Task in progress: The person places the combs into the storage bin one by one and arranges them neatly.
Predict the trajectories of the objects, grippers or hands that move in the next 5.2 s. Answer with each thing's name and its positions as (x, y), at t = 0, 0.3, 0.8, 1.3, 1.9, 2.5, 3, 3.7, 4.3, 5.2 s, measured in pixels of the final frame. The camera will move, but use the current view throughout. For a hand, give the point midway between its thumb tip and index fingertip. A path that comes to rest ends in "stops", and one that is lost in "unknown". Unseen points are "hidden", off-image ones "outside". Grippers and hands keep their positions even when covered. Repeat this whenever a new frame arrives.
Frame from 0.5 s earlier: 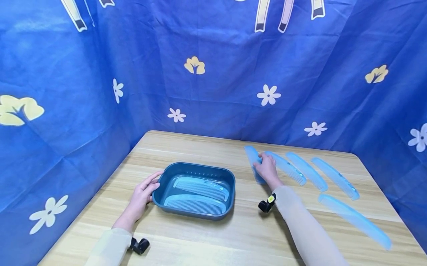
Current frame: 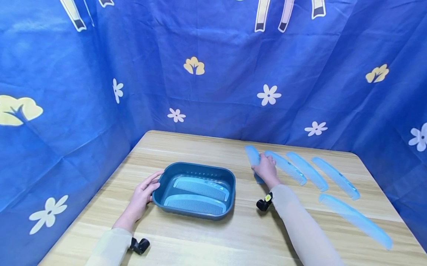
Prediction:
translucent blue comb: (256, 163) (256, 163) (256, 163) (255, 164) (252, 162) (250, 158) (246, 157) (240, 155) (227, 157) (209, 172)
right hand: (245, 160) (246, 161) (248, 161) (248, 160) (245, 157) (244, 154) (241, 153) (234, 151) (222, 153) (201, 168)

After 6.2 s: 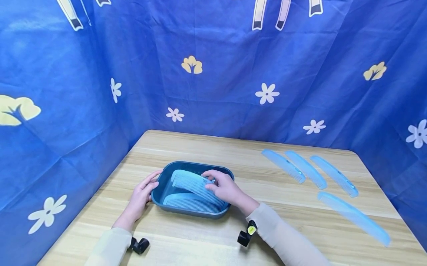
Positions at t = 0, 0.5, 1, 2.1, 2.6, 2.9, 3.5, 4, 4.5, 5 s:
translucent blue comb: (198, 186) (195, 195) (193, 200) stops
right hand: (192, 181) (189, 188) (189, 192) (198, 183) (210, 181) (217, 180) (231, 184) (242, 188) (254, 191) (271, 195)

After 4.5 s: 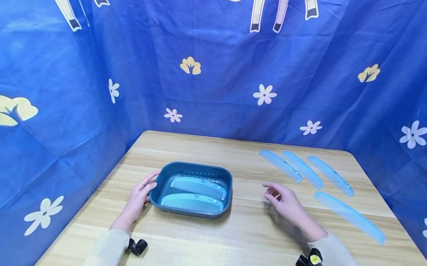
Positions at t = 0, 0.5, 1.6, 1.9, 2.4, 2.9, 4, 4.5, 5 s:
right hand: (252, 191) (268, 195) (299, 202) (312, 203) (339, 207) (348, 210) (342, 215) (343, 214) (339, 214)

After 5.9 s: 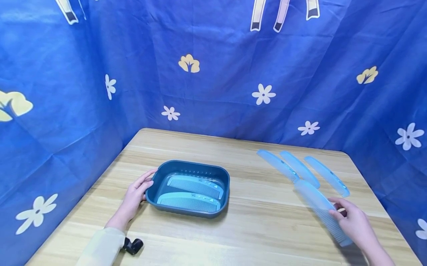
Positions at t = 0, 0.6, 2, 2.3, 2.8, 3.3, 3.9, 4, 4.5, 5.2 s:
translucent blue comb: (323, 210) (308, 204) (274, 191) (266, 188) (256, 184) (245, 181) (233, 177) (231, 177) (218, 172) (202, 168)
right hand: (319, 206) (304, 200) (268, 187) (262, 184) (252, 181) (242, 176) (230, 172) (227, 172) (214, 168) (197, 164)

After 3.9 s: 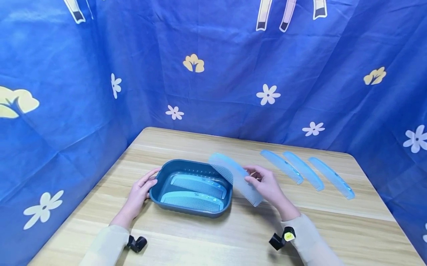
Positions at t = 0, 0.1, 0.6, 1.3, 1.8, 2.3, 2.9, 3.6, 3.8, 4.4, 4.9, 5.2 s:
translucent blue comb: (236, 178) (234, 177) (222, 173) (205, 168) (200, 169) (199, 177) (199, 182) (199, 184) stops
right hand: (233, 173) (231, 172) (218, 168) (201, 164) (196, 165) (194, 171) (192, 177) (194, 175) (195, 172) (203, 164) (215, 160) (221, 160)

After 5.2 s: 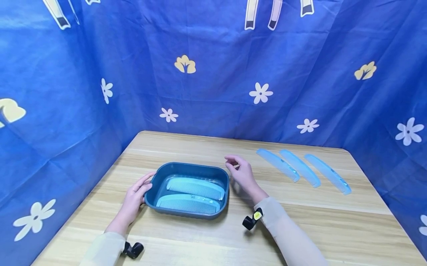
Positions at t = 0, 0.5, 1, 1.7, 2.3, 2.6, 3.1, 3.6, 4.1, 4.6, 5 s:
right hand: (215, 161) (229, 161) (239, 162) (253, 160) (269, 156) (271, 158) (269, 160) (268, 161) (268, 161) (268, 159) (265, 159)

